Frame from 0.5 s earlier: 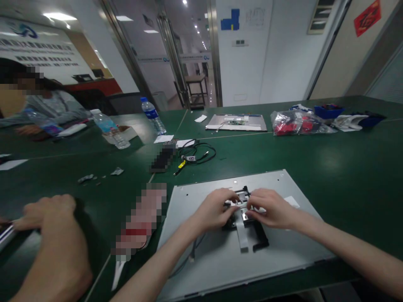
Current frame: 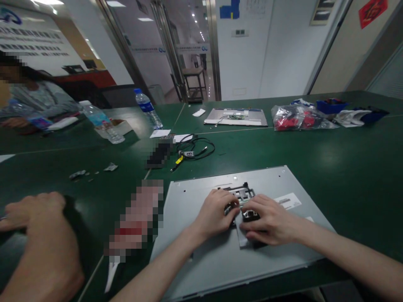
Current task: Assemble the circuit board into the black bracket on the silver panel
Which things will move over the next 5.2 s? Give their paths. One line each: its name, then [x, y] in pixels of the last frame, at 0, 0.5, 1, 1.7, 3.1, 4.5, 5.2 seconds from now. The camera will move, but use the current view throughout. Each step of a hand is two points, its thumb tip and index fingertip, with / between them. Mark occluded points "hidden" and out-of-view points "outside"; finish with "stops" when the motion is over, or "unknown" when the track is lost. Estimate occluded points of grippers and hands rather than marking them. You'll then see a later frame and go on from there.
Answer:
left hand: [238, 210]/[238, 209] [237, 212]/[236, 210] [237, 224]/[239, 212] [239, 229]/[240, 211] [241, 225]/[239, 212] [240, 216]/[241, 216] [239, 218]/[238, 220]
right hand: [248, 235]/[242, 230] [249, 236]/[244, 233] [249, 234]/[245, 232] [248, 228]/[237, 214] [250, 226]/[245, 219] [250, 237]/[249, 232] [248, 234]/[243, 229]

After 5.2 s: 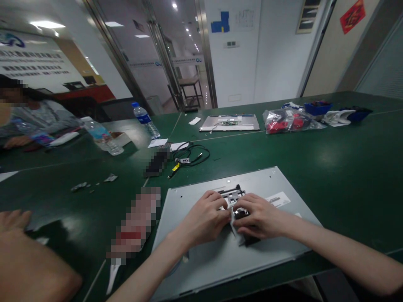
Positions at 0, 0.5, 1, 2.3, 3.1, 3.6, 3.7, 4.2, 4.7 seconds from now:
right hand: [239, 232]/[235, 229] [239, 232]/[235, 228] [242, 233]/[242, 231] [242, 237]/[237, 235] [241, 234]/[238, 233] [242, 233]/[237, 232] [243, 233]/[238, 231] [242, 233]/[238, 232] [243, 224]/[238, 220]

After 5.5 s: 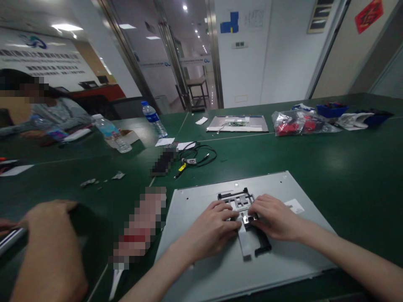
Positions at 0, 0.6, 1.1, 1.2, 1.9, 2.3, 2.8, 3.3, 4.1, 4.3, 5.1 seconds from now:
right hand: [254, 220]/[252, 219] [254, 221]/[251, 220] [255, 222]/[250, 220] [254, 222]/[250, 220] [254, 223]/[250, 221] [254, 222]/[250, 221] [254, 222]/[249, 221] [253, 223]/[249, 221] [252, 224]/[248, 220] [252, 228]/[244, 223] [250, 248]/[246, 244]

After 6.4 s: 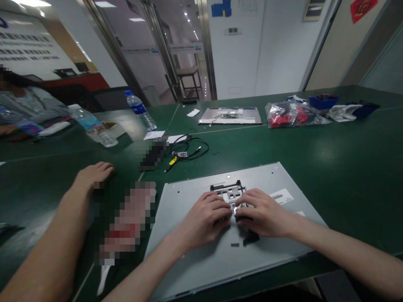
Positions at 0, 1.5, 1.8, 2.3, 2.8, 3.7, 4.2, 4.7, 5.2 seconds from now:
left hand: [230, 221]/[236, 216] [229, 223]/[232, 222] stops
right hand: [241, 220]/[236, 217] [238, 236]/[235, 230] [237, 237]/[234, 231] [239, 233]/[232, 227] [239, 233]/[236, 229] [240, 233]/[232, 227] [238, 235]/[234, 229] [240, 244]/[235, 238] [238, 239]/[236, 235]

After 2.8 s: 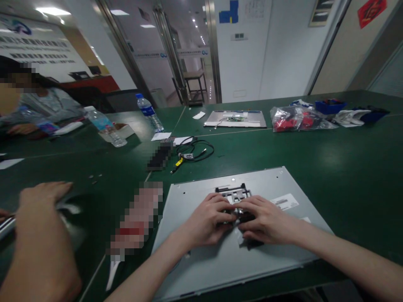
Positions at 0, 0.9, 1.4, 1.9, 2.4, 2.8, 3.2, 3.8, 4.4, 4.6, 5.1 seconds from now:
right hand: [245, 236]/[241, 232] [245, 236]/[237, 230] [244, 238]/[239, 232] [246, 248]/[240, 241] [244, 242]/[242, 238] [244, 236]/[241, 232] [247, 220]/[247, 217] [243, 223]/[240, 211] [244, 225]/[239, 212] [242, 224]/[239, 212] [241, 226]/[236, 210]

